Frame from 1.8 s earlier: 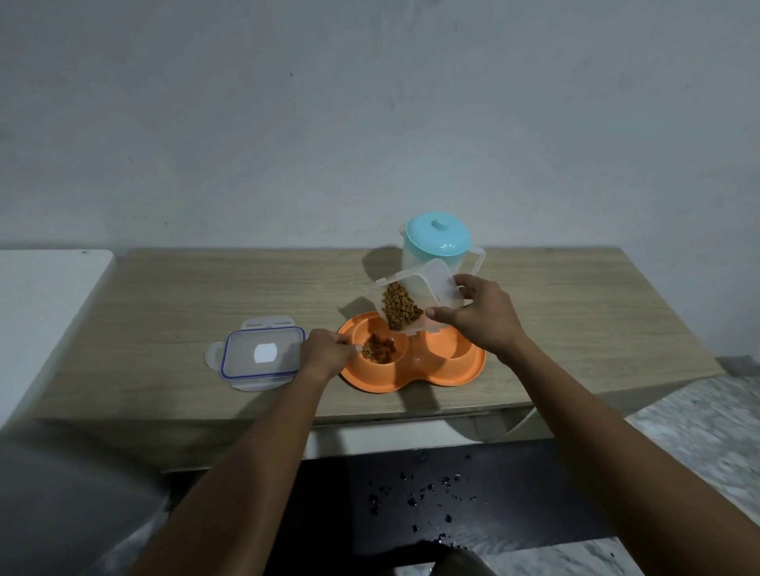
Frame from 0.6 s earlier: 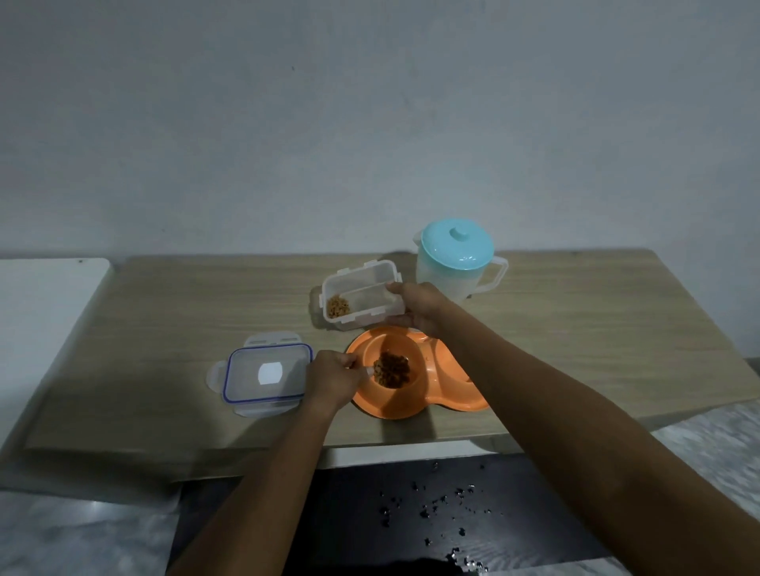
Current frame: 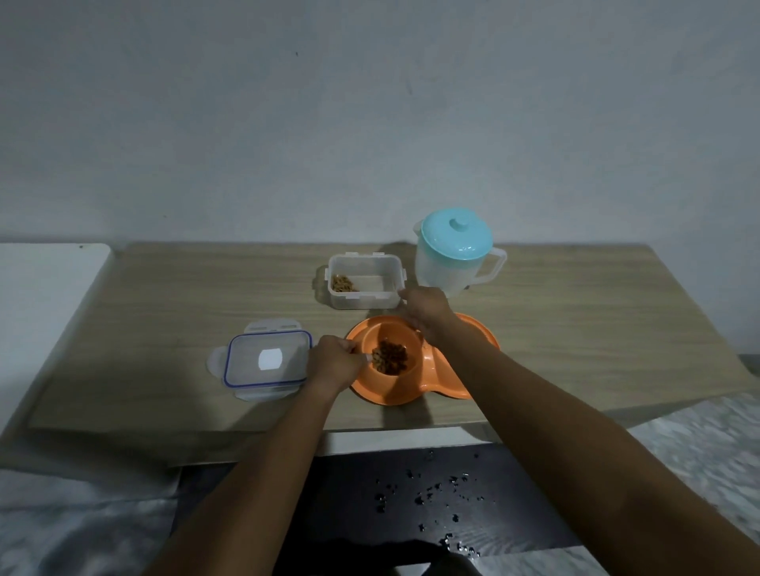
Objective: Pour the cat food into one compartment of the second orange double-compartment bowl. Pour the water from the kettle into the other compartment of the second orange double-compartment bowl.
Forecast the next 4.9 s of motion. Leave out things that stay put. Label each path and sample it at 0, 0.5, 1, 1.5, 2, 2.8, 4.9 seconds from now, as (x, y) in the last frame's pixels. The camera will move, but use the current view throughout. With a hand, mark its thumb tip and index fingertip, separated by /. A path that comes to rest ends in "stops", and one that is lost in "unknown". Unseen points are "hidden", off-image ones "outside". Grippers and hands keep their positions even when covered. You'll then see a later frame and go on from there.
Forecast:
clear water pitcher with turquoise lid: (452, 252) (452, 252) (456, 253) (508, 260) (548, 290) (553, 301) (561, 299)
left hand: (371, 357)/(363, 351) (431, 381)/(386, 315) (427, 379)/(387, 316) (424, 380)/(380, 323) (419, 375)/(372, 330) (426, 378)/(384, 316) (416, 374)/(372, 332)
right hand: (399, 296)/(397, 297) (500, 226)/(508, 239) (479, 224)/(475, 251) (534, 221)/(533, 253) (542, 255)/(600, 265) (527, 273)/(592, 269) (531, 274)/(595, 266)

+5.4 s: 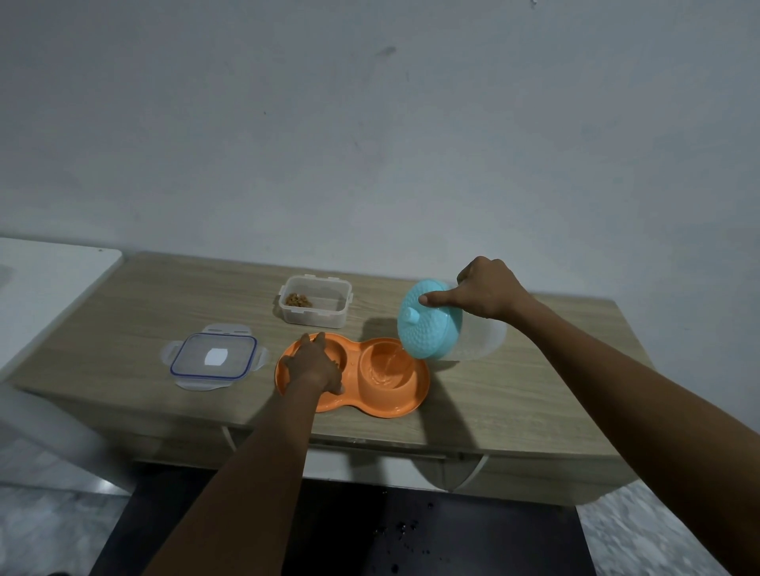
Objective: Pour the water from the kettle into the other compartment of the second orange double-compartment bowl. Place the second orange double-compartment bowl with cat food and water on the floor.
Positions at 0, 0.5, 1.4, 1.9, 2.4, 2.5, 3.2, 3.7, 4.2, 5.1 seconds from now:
clear water pitcher with turquoise lid: (449, 322) (446, 324) (405, 283) stops
orange double-compartment pet bowl: (353, 374) (353, 374) (353, 374) (353, 374) (357, 374) (363, 374) (658, 416) outside outside (635, 489)
right hand: (421, 298)/(476, 296) (436, 294)/(485, 303) (426, 256)/(425, 277) (425, 339)/(430, 356) (416, 372)/(421, 374) (423, 375)/(430, 377) outside outside outside (679, 492)/(675, 490)

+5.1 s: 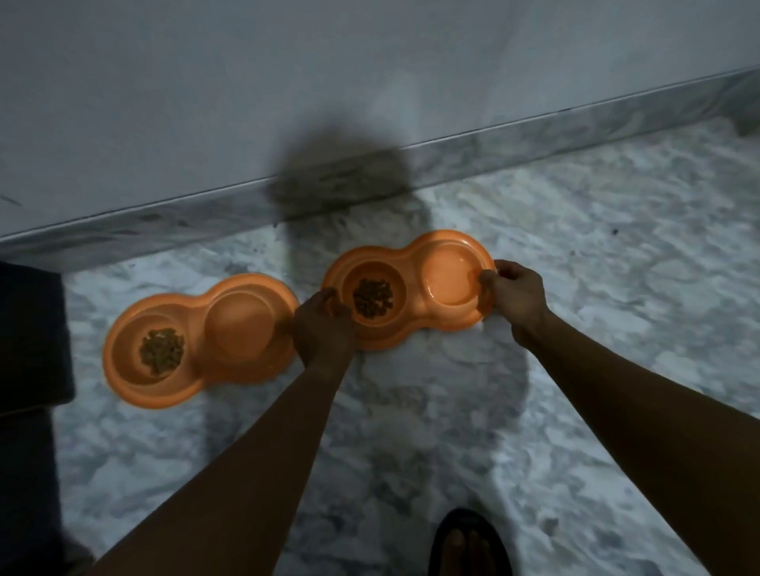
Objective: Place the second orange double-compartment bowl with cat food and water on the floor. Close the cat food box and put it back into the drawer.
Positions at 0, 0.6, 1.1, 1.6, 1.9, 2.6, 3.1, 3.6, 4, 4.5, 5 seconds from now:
left hand: (343, 308)/(338, 295) (211, 270)/(199, 225) unknown
right hand: (482, 278)/(478, 274) (562, 196)/(588, 174) unknown

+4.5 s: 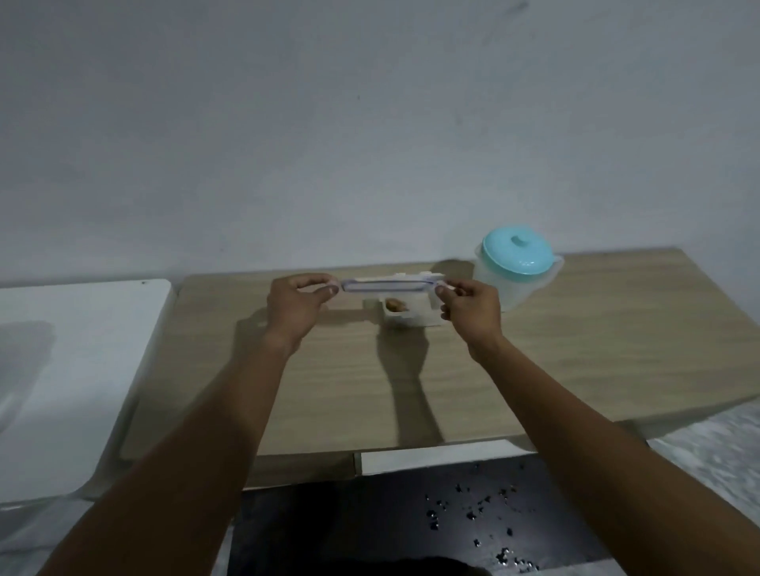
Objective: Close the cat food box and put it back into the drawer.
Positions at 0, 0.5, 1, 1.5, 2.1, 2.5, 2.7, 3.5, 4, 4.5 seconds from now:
clear plastic cat food box: (413, 304) (413, 304) (413, 304) (418, 308) (414, 303) (421, 309) (431, 321) (448, 426) (473, 503) (451, 513)
clear lid with blue rim: (387, 285) (420, 288) (416, 296) (417, 296) (414, 294) (420, 301) (431, 313) (448, 413) (473, 490) (451, 502)
left hand: (337, 289)/(335, 284) (389, 286)/(374, 277) (393, 297)/(379, 288) (394, 294)/(389, 303) (411, 324)/(395, 277) (427, 336)/(402, 307) (440, 352)/(412, 325) (449, 505)/(404, 444) outside/(431, 535) outside/(419, 524)
right hand: (440, 289)/(435, 285) (454, 292)/(462, 279) (449, 300)/(459, 286) (447, 299)/(443, 302) (424, 329)/(423, 268) (435, 328)/(443, 300) (447, 345)/(457, 308) (467, 483)/(497, 414) (493, 570)/(523, 488) (475, 571)/(486, 505)

